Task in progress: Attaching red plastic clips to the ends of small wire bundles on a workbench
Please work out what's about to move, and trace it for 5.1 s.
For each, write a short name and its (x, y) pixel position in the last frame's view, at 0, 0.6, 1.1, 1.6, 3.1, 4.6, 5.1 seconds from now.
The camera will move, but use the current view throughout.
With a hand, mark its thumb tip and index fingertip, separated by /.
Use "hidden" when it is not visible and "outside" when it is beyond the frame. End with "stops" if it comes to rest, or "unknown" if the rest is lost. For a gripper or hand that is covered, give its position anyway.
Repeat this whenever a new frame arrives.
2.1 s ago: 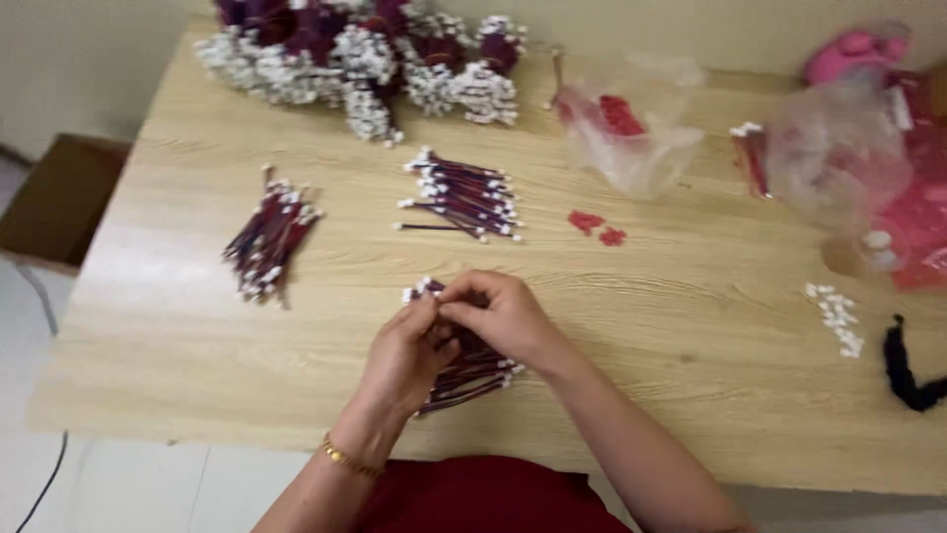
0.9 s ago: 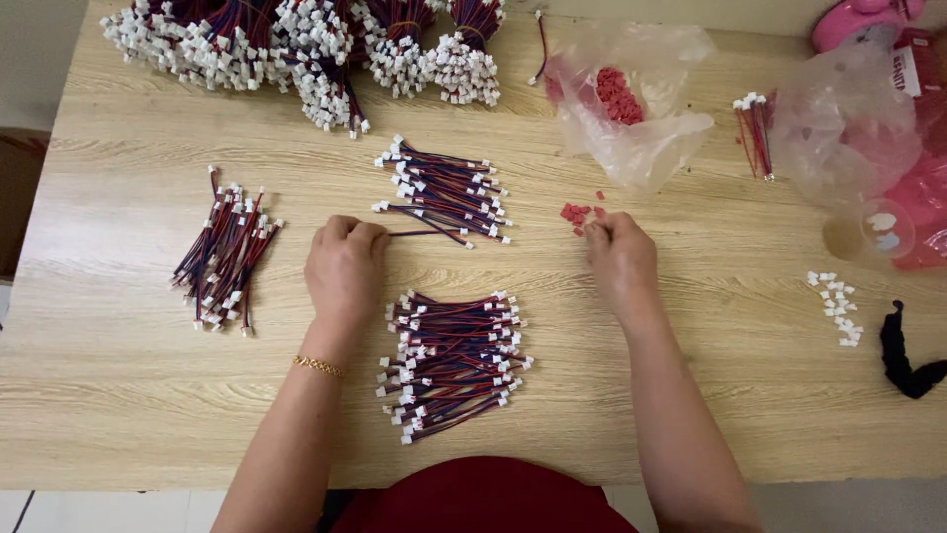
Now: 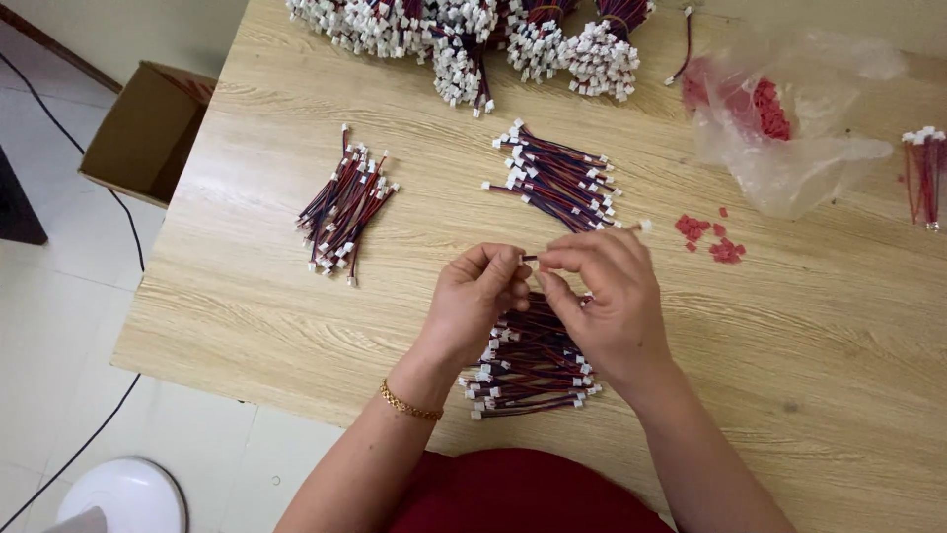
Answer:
red and blue wire with white connectors: (555, 252) (553, 286) (557, 294) (560, 293) (553, 299) hidden hidden
left hand: (511, 250)/(523, 255) (522, 258)/(536, 280) (527, 263)/(541, 285) (526, 265)/(534, 288) (529, 270)/(533, 294) (502, 195)/(504, 182) (445, 272)/(478, 259)
right hand: (539, 270)/(540, 261) (537, 284)/(530, 275) (533, 290)/(528, 281) (540, 290)/(536, 282) (536, 298)/(530, 285) (722, 206)/(731, 200) (731, 199)/(732, 208)

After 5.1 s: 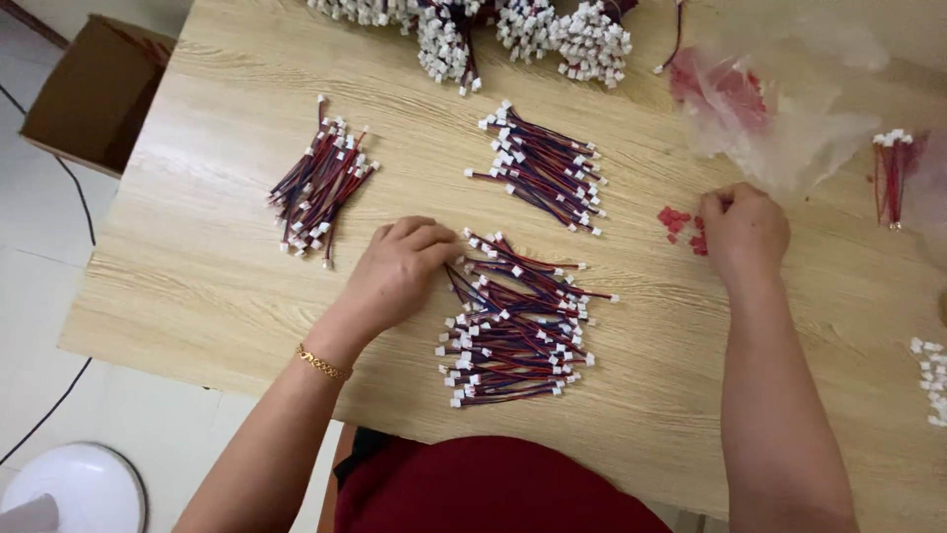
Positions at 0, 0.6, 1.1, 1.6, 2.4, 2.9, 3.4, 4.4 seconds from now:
red and blue wire with white connectors: hidden hidden hidden hidden (534, 202) (537, 250) (547, 265) (547, 267)
pile of red and blue wires: (521, 323) (521, 323) (510, 333) (503, 373) stops
left hand: (429, 260)/(463, 248) (466, 212)/(478, 198) (502, 172)/(503, 159) (505, 186)/(506, 167) (487, 181)/(492, 171) (500, 246)/(503, 227) (509, 248)/(502, 230) (507, 257)/(499, 237)
right hand: (714, 197)/(714, 205) (574, 260)/(575, 244) (520, 262)/(517, 253) (524, 295)/(520, 281) (564, 259)/(568, 244) (524, 256)/(520, 245) (526, 261)/(520, 243) (510, 266)/(516, 256)

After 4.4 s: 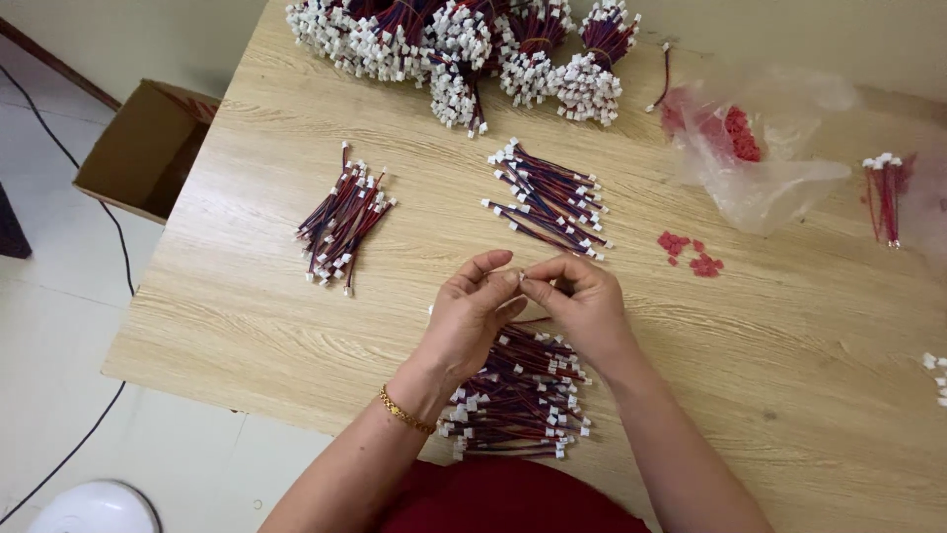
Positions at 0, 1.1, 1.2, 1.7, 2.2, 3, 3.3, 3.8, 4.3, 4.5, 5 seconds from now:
red and blue wire with white connectors: hidden (527, 223) (520, 232) (552, 263) (538, 275) (548, 291) (556, 295) (547, 303) (532, 302) stops
left hand: (513, 277)/(506, 260) (491, 229)/(493, 220) (480, 238)/(482, 225) (504, 268)/(504, 250) (513, 274)/(514, 262) (513, 279)/(510, 256) (513, 278)/(510, 256) (517, 299)/(517, 266) (495, 274)/(495, 262) (507, 252)/(508, 232) (506, 247)/(509, 236)
right hand: (516, 284)/(521, 274) (672, 261)/(681, 258) (673, 260)/(679, 263) (585, 289)/(596, 283) (541, 280)/(541, 268) (525, 287)/(530, 275) (524, 286)/(524, 278) (521, 309)/(525, 293) (694, 256)/(699, 245) (695, 245)/(703, 243) (709, 237)/(713, 232)

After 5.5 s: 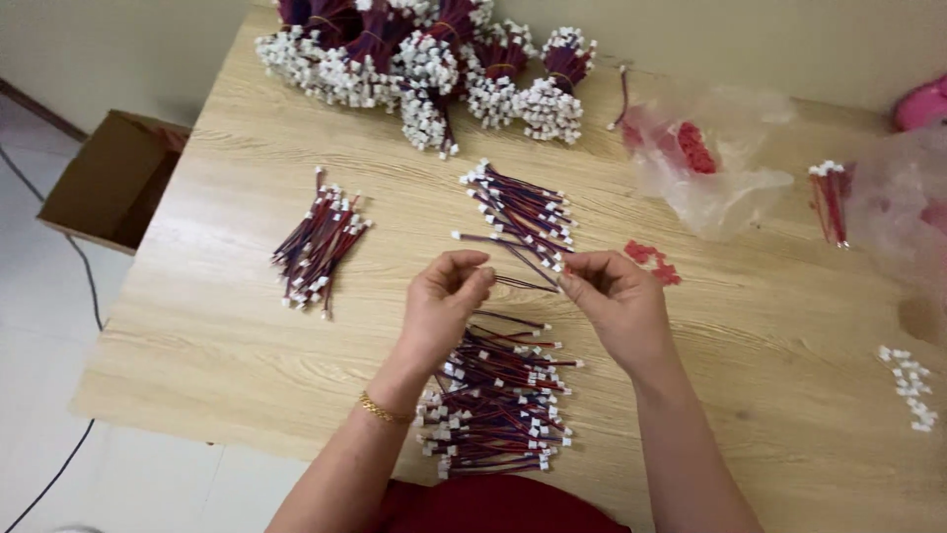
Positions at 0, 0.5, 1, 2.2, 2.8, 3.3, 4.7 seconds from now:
red and blue wire with white connectors: (524, 284) (519, 287) (533, 293) (505, 315) hidden hidden hidden
red and blue wire with white connectors: (500, 241) (500, 241) (500, 241) (500, 241) (527, 256) (537, 242) (547, 293)
right hand: (560, 281)/(567, 263) (507, 292)/(499, 279) (508, 293)/(511, 280) (498, 317)/(488, 306) (680, 296)/(685, 287) (675, 296)/(674, 290) (518, 304)/(515, 289)

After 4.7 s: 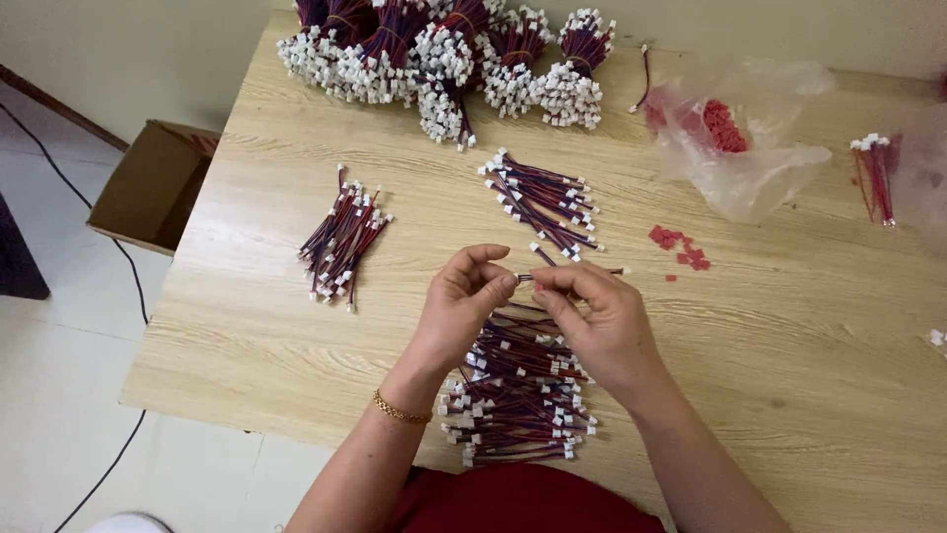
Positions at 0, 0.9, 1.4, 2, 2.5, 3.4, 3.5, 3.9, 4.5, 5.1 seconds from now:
red and blue wire with white connectors: (559, 275) (551, 295) (539, 316) hidden hidden hidden hidden hidden hidden hidden
red and blue wire with white connectors: (549, 261) (549, 261) (549, 261) (549, 261) (571, 268) (543, 277) (545, 280) (558, 284) (564, 282) (526, 302)
left hand: (513, 280)/(504, 252) (515, 286)/(508, 252) (514, 322)/(519, 285) (523, 262)/(528, 241) (525, 262)/(523, 251) (509, 272)/(501, 246) (511, 274)/(504, 247) (514, 280)/(509, 252) (516, 277)/(511, 247) (483, 210)/(490, 195)
right hand: (536, 291)/(532, 276) (521, 292)/(518, 282) (512, 320)/(514, 311) (669, 283)/(676, 276) (664, 274)/(666, 264) (531, 274)/(529, 264) (526, 278)/(527, 271) (528, 292)/(530, 273) (531, 284)/(526, 274) (529, 312)/(521, 306)

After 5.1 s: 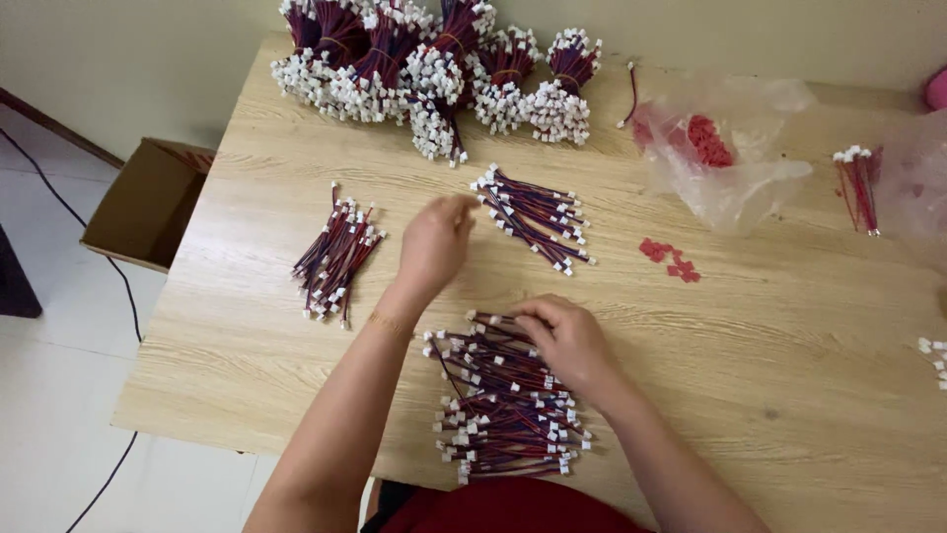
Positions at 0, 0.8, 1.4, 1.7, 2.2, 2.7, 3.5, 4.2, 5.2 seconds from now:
red and blue wire with white connectors: hidden (504, 236) (512, 284) (528, 297) (544, 288) (545, 302) (543, 315) hidden hidden
red and blue wire with white connectors: hidden hidden hidden hidden hidden hidden hidden (533, 241) (513, 280)
small red plastic clip: hidden hidden hidden hidden (654, 282) (654, 282) (654, 282) (664, 275) (509, 302)
left hand: (472, 224)/(479, 209) (476, 212)/(477, 192) (469, 276)/(473, 261) (488, 282)/(493, 270) (490, 283)/(491, 265) (505, 291)/(504, 271) (510, 308)/(510, 287) (510, 234)/(509, 226) (481, 283)/(485, 268)
right hand: (518, 325)/(510, 319) (677, 292)/(671, 283) (652, 298)/(657, 292) (612, 295)/(612, 290) (511, 298)/(508, 289) (516, 302)/(515, 285) (514, 314)/(516, 302) (659, 296)/(664, 281) (524, 313)/(516, 291)

